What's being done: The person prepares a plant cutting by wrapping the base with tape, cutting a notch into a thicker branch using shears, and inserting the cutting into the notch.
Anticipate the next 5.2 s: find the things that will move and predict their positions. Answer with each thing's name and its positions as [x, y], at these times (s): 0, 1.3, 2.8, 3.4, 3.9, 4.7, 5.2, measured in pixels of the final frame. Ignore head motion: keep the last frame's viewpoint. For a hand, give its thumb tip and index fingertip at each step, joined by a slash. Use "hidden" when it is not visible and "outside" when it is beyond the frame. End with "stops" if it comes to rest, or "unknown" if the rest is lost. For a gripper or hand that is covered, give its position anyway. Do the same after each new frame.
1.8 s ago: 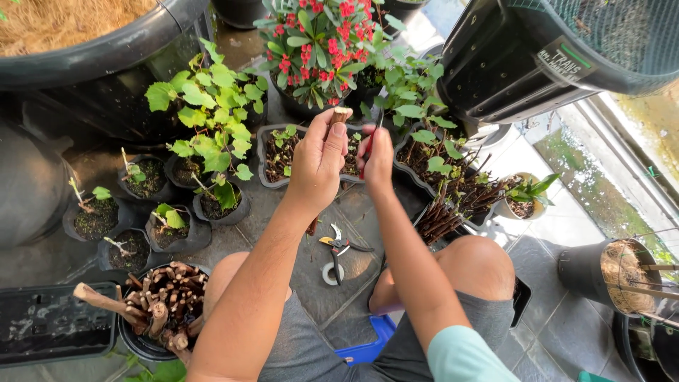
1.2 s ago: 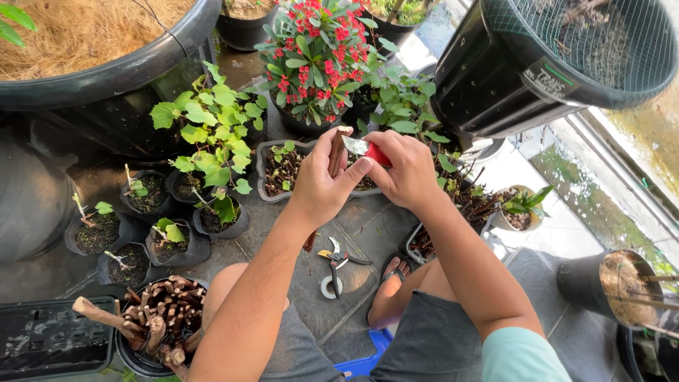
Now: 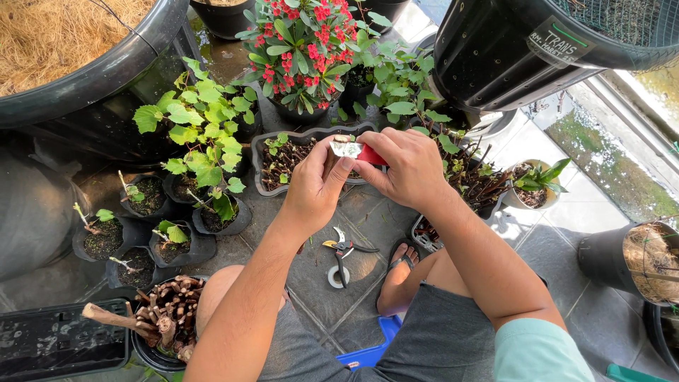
red utility knife: [363, 154] [360, 157] [365, 165] [366, 166] [366, 164] [380, 134] [397, 139]
left hand: [350, 157]/[348, 136] [343, 157]/[344, 153] [337, 156]/[347, 148] [339, 159]/[348, 148] [355, 166]/[348, 147] [350, 162]/[348, 153] [333, 160]/[350, 150]
right hand: [353, 165]/[358, 142] [353, 167]/[358, 142] [358, 177]/[354, 149] [360, 175]/[356, 152] [360, 175]/[359, 151] [372, 144]/[383, 125] [382, 144]/[386, 124]

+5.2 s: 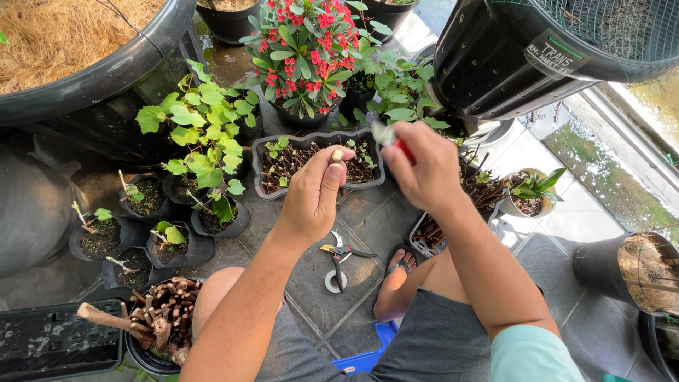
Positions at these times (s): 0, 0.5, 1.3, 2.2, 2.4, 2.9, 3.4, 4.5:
thick brown branch cutting: [335, 160] [344, 162] [338, 184] [331, 167] [331, 165] [338, 163] [342, 162] [338, 178]
red utility knife: [397, 144] [368, 176] [370, 177] [464, 132] [487, 103] [394, 161] [364, 177] [368, 177]
left hand: [335, 163]/[352, 154] [344, 166]/[359, 158] [354, 184]/[357, 161] [348, 172]/[344, 154] [341, 171]/[342, 162] [338, 173]/[354, 171] [339, 170]/[351, 169] [354, 175]/[354, 168]
right hand: [383, 149]/[386, 130] [363, 187]/[361, 165] [362, 186]/[361, 164] [456, 122]/[442, 113] [494, 112]/[472, 99] [385, 170]/[381, 149] [356, 188]/[355, 164] [358, 187]/[359, 167]

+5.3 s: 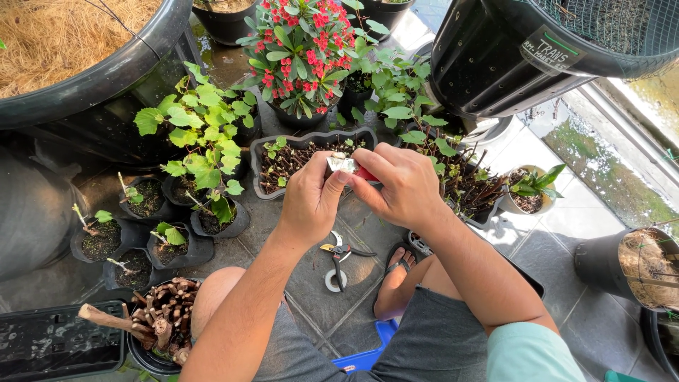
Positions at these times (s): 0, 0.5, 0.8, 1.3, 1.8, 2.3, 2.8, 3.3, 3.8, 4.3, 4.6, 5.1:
red utility knife: [358, 170] [412, 129] [423, 118] [368, 178] [364, 179] [363, 178] [361, 177] [374, 163] [363, 178] [360, 184] [360, 182] [359, 179]
left hand: [342, 169]/[343, 167] [347, 170]/[334, 159] [333, 162]/[341, 157] [337, 172]/[346, 158] [340, 171]/[345, 166] [354, 191]/[345, 169] [340, 178]/[339, 171] [336, 174]/[336, 171] [331, 174]/[344, 170] [333, 179]/[344, 176] [335, 180]/[344, 176] [346, 181]/[343, 171]
right hand: [350, 179]/[353, 160] [405, 130]/[398, 124] [423, 121]/[412, 113] [360, 188]/[355, 163] [356, 189]/[349, 163] [356, 186]/[349, 164] [354, 188]/[353, 166] [363, 170]/[366, 151] [354, 186]/[351, 164] stops

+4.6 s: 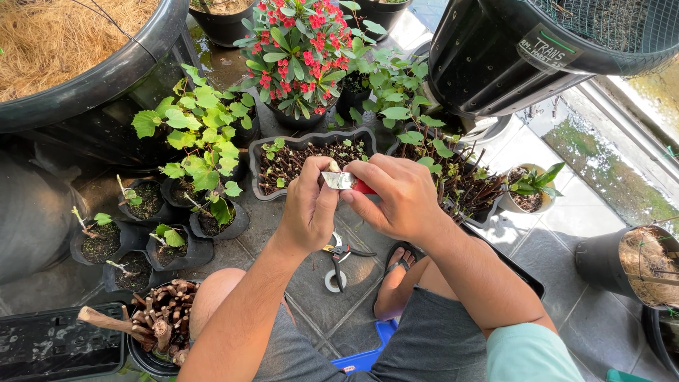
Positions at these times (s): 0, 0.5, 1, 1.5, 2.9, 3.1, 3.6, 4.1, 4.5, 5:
thick brown branch cutting: [328, 170] [325, 181] [320, 170] [331, 168] [325, 179] [325, 177] [331, 180] [332, 179] [340, 178] [326, 176]
red utility knife: [355, 184] [355, 180] [452, 110] [360, 180] [361, 175] [400, 148] [394, 144] [398, 176] [383, 195] [372, 192]
left hand: [330, 182]/[339, 177] [341, 182]/[339, 173] [322, 179]/[325, 166] [324, 175]/[337, 167] [343, 183]/[338, 173] [340, 185]/[337, 170] [333, 186]/[345, 171] [345, 183]/[342, 167] [346, 188]/[343, 165] [328, 182]/[349, 165]
right hand: [347, 192]/[346, 172] [347, 190]/[348, 167] [457, 119]/[434, 106] [349, 189]/[339, 157] [352, 182]/[345, 144] [387, 150]/[394, 115] [400, 147]/[383, 141] [369, 174]/[369, 156] [388, 170]/[368, 158] [368, 182]/[360, 183]

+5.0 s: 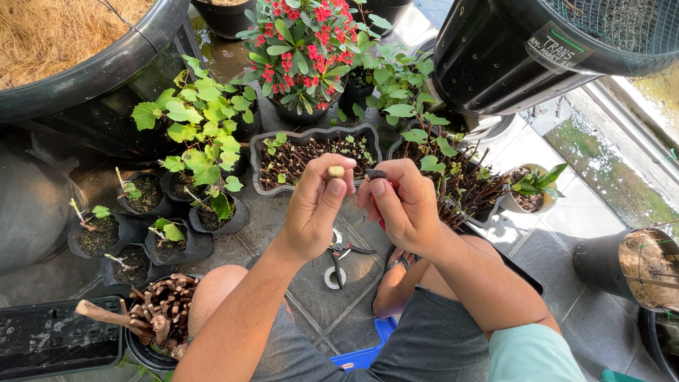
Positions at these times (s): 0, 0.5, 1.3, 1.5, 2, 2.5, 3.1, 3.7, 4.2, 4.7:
thick brown branch cutting: [333, 174] [337, 178] [341, 184] stops
left hand: [335, 181]/[356, 163] [333, 181]/[349, 172] [329, 187]/[352, 180] [329, 186]/[351, 179] [329, 185]/[352, 180] [330, 187]/[352, 180] [329, 190]/[350, 184] [334, 187]/[359, 184] [330, 189]/[349, 182] [332, 190]/[348, 183]
right hand: [376, 181]/[367, 182] [369, 186]/[357, 173] [362, 195]/[350, 180] [360, 195]/[347, 182] [363, 197]/[351, 183] [361, 198]/[355, 185] [355, 196]/[348, 196] [361, 196]/[355, 195] [359, 199]/[352, 191] [357, 199]/[352, 187]

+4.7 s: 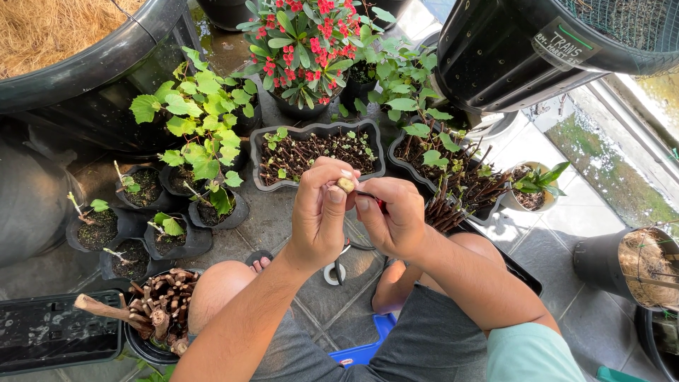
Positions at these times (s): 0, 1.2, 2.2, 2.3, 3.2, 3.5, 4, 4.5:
red utility knife: [377, 202] [370, 208] [370, 217] [369, 217] [370, 213] [371, 212] [373, 211] [369, 194]
left hand: [334, 188]/[351, 181] [333, 199]/[348, 185] [347, 203]/[343, 183] [345, 203]/[343, 183] [313, 195]/[341, 183] [315, 195]/[342, 183] [323, 196]/[345, 183] [321, 183]/[347, 179]
right hand: [360, 197]/[354, 185] [358, 204]/[350, 193] [356, 203]/[353, 198] [356, 202]/[355, 196] [350, 205]/[343, 196] [351, 205]/[344, 196] [351, 202]/[345, 194] [356, 191]/[346, 187]

